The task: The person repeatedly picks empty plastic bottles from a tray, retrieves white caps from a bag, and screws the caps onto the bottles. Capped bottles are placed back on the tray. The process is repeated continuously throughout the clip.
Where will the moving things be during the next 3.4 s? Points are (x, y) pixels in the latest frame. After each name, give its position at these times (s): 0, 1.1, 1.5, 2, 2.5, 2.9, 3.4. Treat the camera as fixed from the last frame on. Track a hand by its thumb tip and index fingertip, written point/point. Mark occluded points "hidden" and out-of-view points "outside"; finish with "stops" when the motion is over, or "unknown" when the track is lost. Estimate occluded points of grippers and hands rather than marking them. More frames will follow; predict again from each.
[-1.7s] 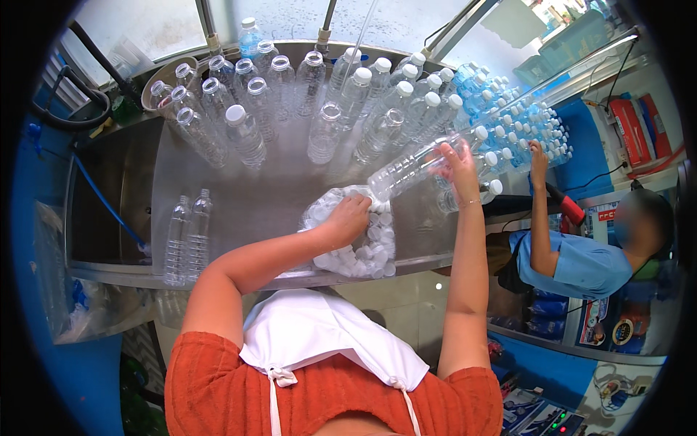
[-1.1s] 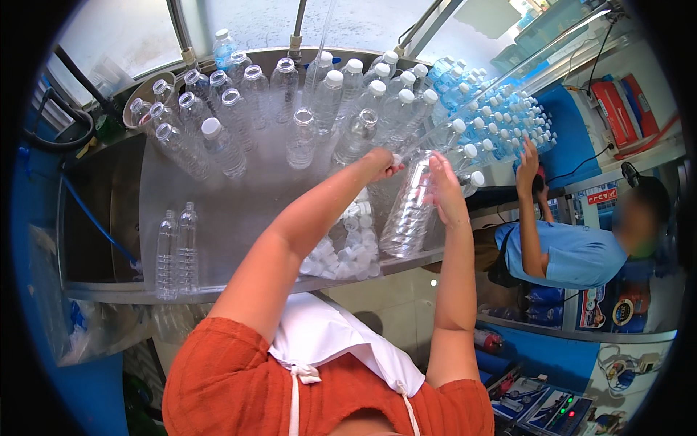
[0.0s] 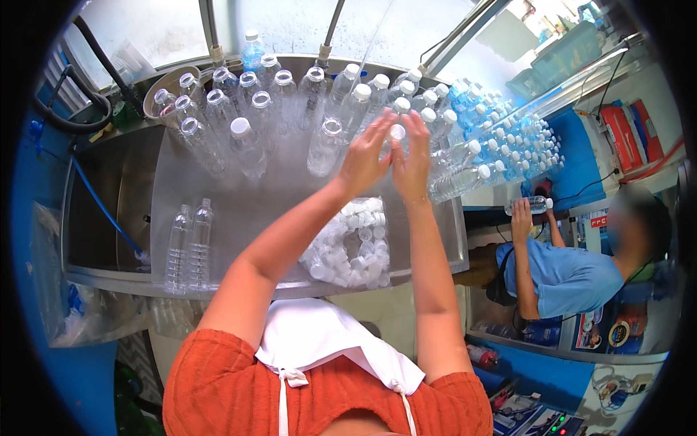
clear plastic bottle: (384, 153) (354, 236) (350, 256) (447, 218) (459, 210) stops
clear bottle with white cap: (248, 148) (248, 148) (248, 148) (248, 148) (253, 141) (299, 242) (308, 251)
white bottle cap: (397, 132) (400, 204) (408, 221) (439, 214) (467, 208) (486, 203) (486, 203)
left hand: (391, 154)/(391, 119) (349, 265)/(357, 230) (351, 278)/(369, 251) (300, 189)/(272, 159) (271, 159)/(241, 137) (300, 259)/(323, 217) (317, 280)/(331, 235)
right hand: (395, 141)/(408, 122) (402, 190)/(400, 199) (413, 213)/(405, 210) (478, 199)/(483, 205) (465, 174)/(479, 167) (346, 166)/(315, 158) (347, 189)/(350, 192)

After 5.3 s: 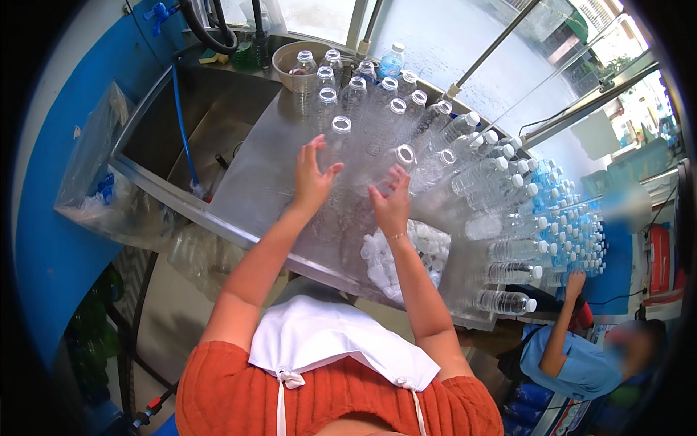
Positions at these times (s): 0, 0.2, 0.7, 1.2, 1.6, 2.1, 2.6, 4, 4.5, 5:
empty clear bottle: (334, 149) (353, 140) (352, 123) stops
empty clear bottle: (390, 177) (382, 155) (378, 140) stops
empty clear bottle: hidden hidden hidden hidden hidden hidden hidden (189, 278) (255, 161) (256, 172)
empty clear bottle: hidden hidden hidden hidden hidden hidden hidden (178, 310) (267, 196) (269, 210)
empty clear bottle: hidden hidden hidden hidden hidden hidden hidden (195, 248) (321, 214) (321, 214)
empty clear bottle: hidden hidden hidden hidden hidden hidden hidden (205, 259) (397, 197) (433, 166)
empty clear bottle: hidden hidden hidden hidden hidden hidden hidden (191, 292) (357, 245) (457, 212)
left hand: (340, 168)/(319, 138) (357, 154)/(336, 130) (327, 206)/(331, 187) (224, 285)/(227, 283) (221, 267)/(219, 265) (189, 248)/(184, 245) (186, 251)/(182, 246) (174, 312)/(187, 297) (277, 209)/(263, 176) (427, 189)/(423, 148)
right hand: (366, 188)/(393, 167) (369, 173)/(395, 151) (372, 172)/(399, 152) (230, 289)/(228, 288) (237, 268)/(237, 269) (213, 258)/(209, 258) (215, 254)/(212, 256) (197, 305)/(190, 271) (357, 249)/(383, 214) (477, 213)/(470, 199)

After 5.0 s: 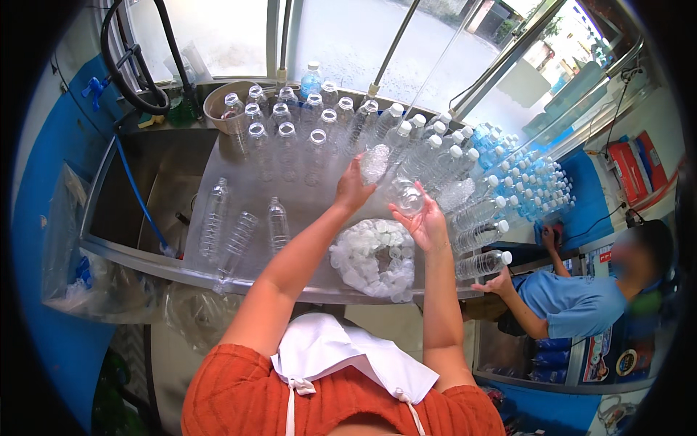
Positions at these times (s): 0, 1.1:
empty clear bottle: (374, 165) (295, 187)
empty clear bottle: (408, 198) (373, 163)
left hand: (375, 187)/(359, 151) (300, 214)/(276, 185)
right hand: (426, 193)/(417, 183) (369, 160)/(385, 140)

